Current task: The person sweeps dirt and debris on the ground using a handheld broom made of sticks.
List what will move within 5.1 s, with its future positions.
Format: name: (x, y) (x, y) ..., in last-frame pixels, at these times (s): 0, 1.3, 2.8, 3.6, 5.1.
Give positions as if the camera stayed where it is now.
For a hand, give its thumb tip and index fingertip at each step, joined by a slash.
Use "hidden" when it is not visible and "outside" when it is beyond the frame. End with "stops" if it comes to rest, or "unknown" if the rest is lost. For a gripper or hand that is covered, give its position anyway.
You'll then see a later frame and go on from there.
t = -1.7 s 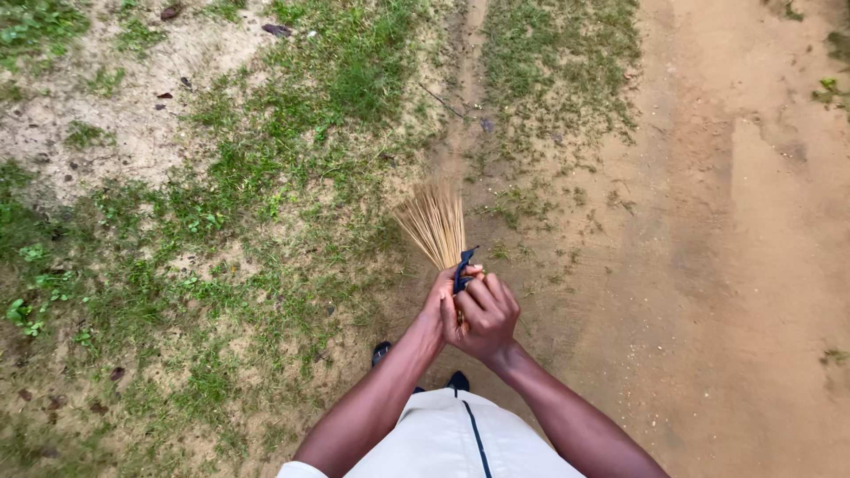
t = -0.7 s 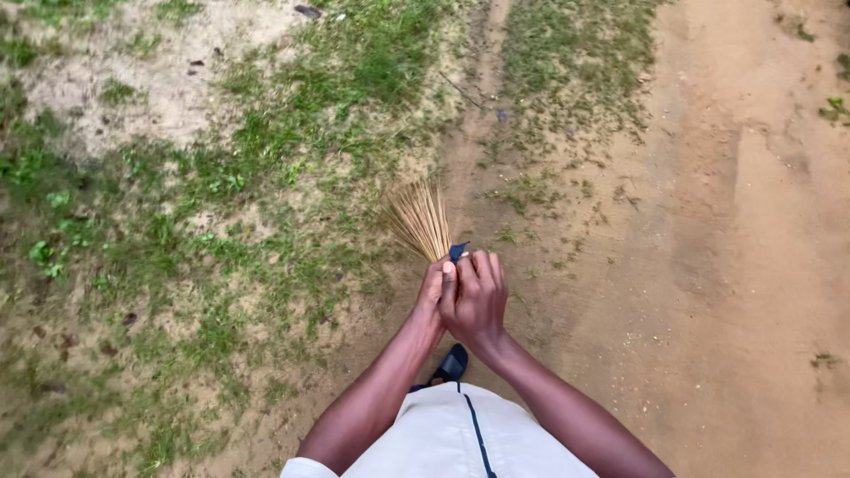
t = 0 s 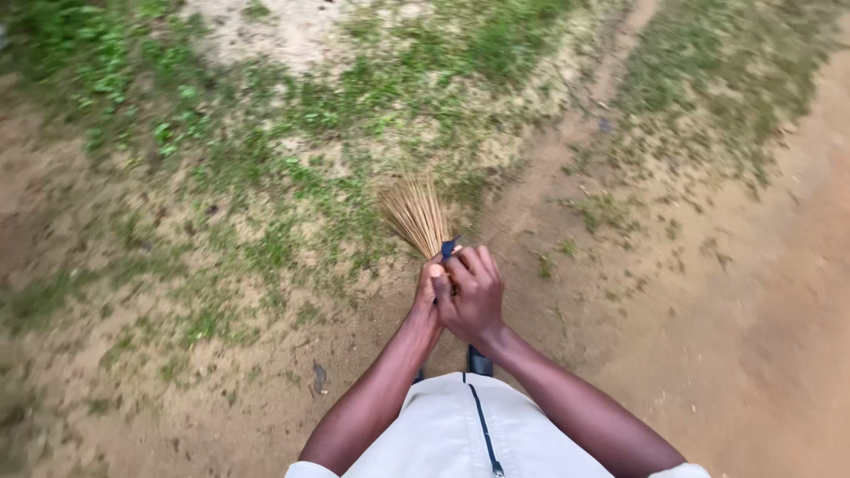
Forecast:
stick broom with blue tie: (425, 230) (341, 428) (307, 268) (251, 256) (364, 365)
left hand: (448, 249)/(457, 256) (393, 403)/(399, 405) (347, 329)/(354, 334) (344, 299)/(351, 298) (411, 292)/(414, 289)
right hand: (435, 265)/(445, 264) (392, 455)/(395, 430) (340, 296)/(343, 291) (309, 253)/(295, 247) (371, 302)/(358, 321)

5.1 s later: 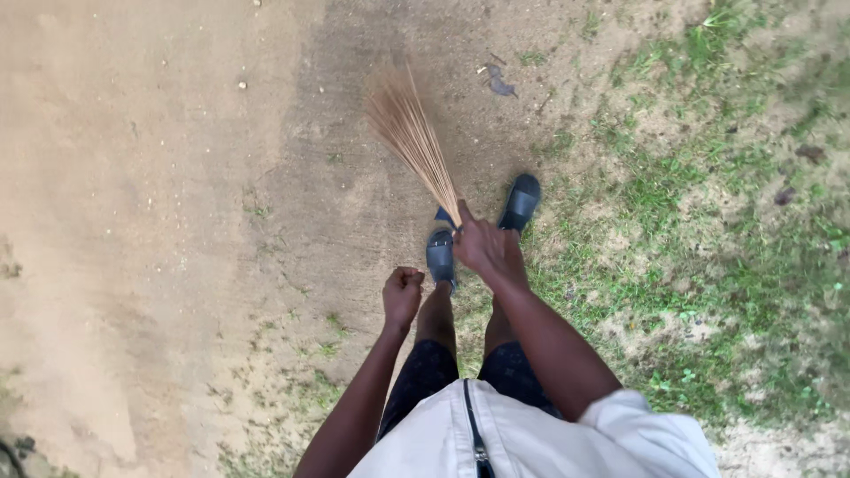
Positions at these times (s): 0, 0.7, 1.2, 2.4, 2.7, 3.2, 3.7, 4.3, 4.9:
stick broom with blue tie: (424, 157) (517, 93) (605, 74) (374, 18) outside outside outside outside outside
left hand: (419, 274)/(419, 277) (481, 238)/(479, 241) (467, 212)/(466, 215) (440, 75)/(432, 78) (579, 40)/(558, 40) outside outside outside outside
right hand: (458, 239)/(465, 202) (519, 196)/(542, 160) (597, 153)/(631, 132) outside outside outside outside outside outside

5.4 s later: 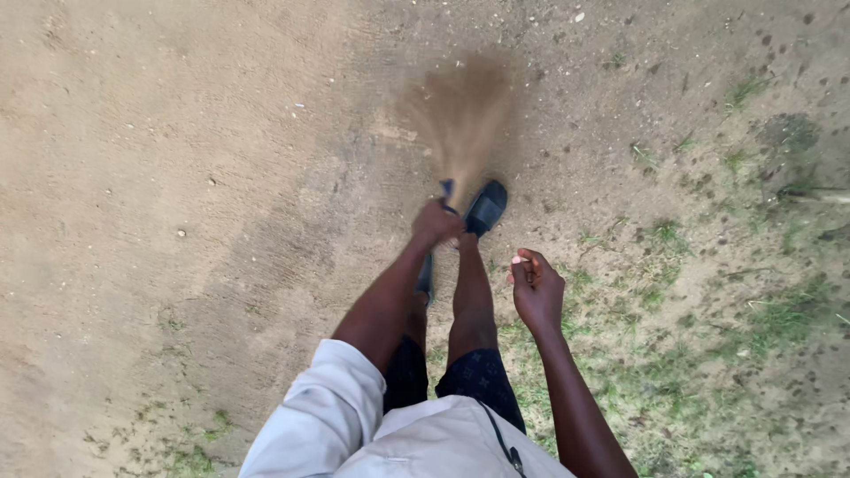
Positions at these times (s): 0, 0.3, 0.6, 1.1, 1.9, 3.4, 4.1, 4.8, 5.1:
stick broom with blue tie: (461, 143) (573, 180) (392, 55) (611, 131) (592, 10) outside outside outside outside
left hand: (458, 225)/(447, 209) (502, 247)/(498, 217) (430, 174)/(394, 150) (539, 200)/(537, 171) (548, 100)/(536, 91) outside outside outside outside
right hand: (516, 262)/(518, 254) (557, 237)/(557, 230) (577, 218)/(576, 211) (596, 206)/(594, 201) (621, 109)/(619, 111) outside outside outside outside

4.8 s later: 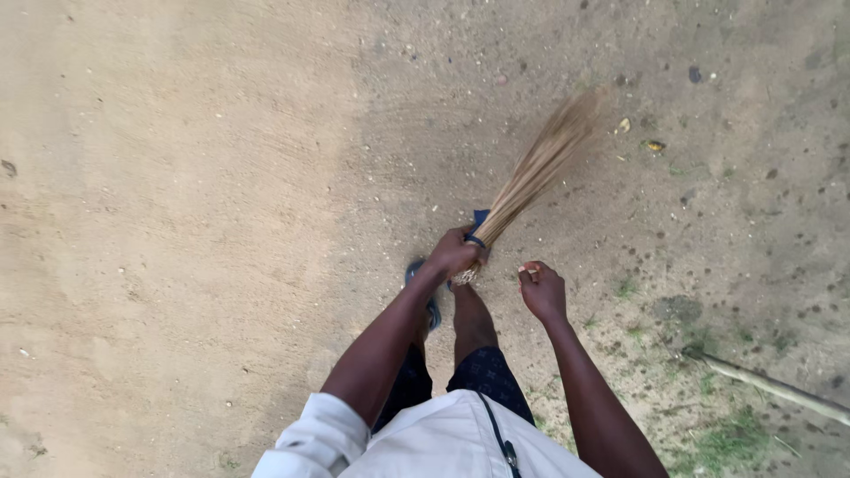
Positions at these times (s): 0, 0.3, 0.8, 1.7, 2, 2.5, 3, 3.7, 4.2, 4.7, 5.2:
stick broom with blue tie: (529, 179) (397, 99) (513, 123) (512, 66) outside outside outside outside outside outside outside
left hand: (481, 256)/(478, 233) (402, 207)/(383, 187) (464, 191)/(461, 176) (461, 138)/(466, 121) (438, 106)/(433, 71) (425, 36)/(408, 25) outside outside outside outside outside
right hand: (521, 269)/(524, 269) (508, 255)/(512, 253) (493, 207)/(498, 205) (474, 159)/(479, 159) (480, 121)/(484, 122) (509, 56)/(511, 58) (545, 5)/(547, 10) outside outside outside outside

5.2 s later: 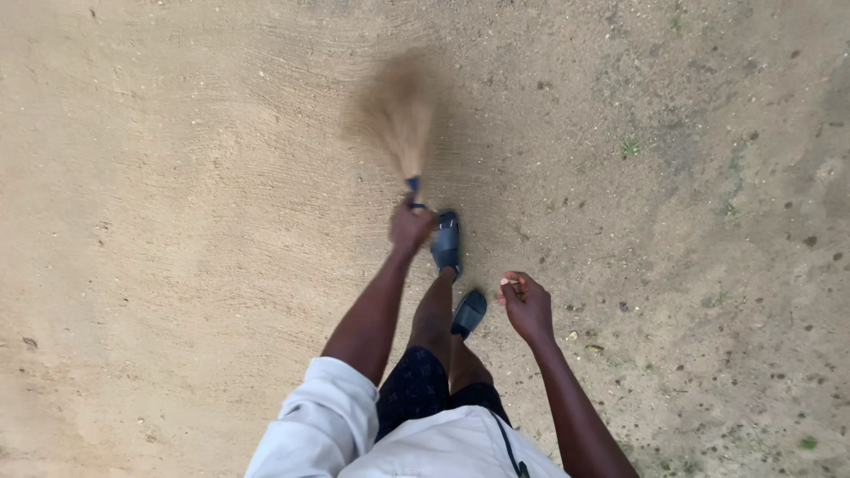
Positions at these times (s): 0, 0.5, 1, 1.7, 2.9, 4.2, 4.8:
stick broom with blue tie: (408, 139) (501, 119) (459, 75) outside outside outside outside
left hand: (432, 215)/(414, 193) (456, 235)/(445, 193) (468, 165)/(445, 138) (437, 84)/(397, 59) (528, 4)/(512, 1) outside outside
right hand: (503, 280)/(504, 275) (517, 248)/(517, 242) (537, 195)/(537, 191) (579, 138)/(576, 136) (608, 52)/(605, 55) outside outside

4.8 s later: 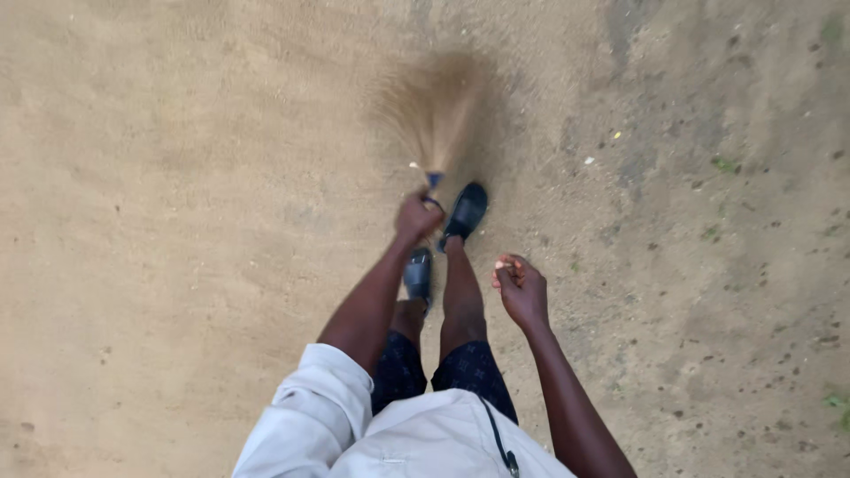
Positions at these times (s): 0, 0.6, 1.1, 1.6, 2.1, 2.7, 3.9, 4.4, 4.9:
stick broom with blue tie: (436, 135) (381, 57) (540, 109) (370, 4) (560, 13) outside outside outside outside
left hand: (441, 213)/(427, 185) (401, 172)/(371, 147) (495, 183)/(492, 153) (400, 117)/(366, 88) (493, 100)/(493, 74) (441, 20)/(423, 3) outside outside outside
right hand: (499, 264)/(501, 257) (529, 220)/(527, 215) (544, 220)/(544, 215) (533, 183)/(534, 177) (540, 111)/(541, 112) (525, 88)/(526, 91) outside outside unknown

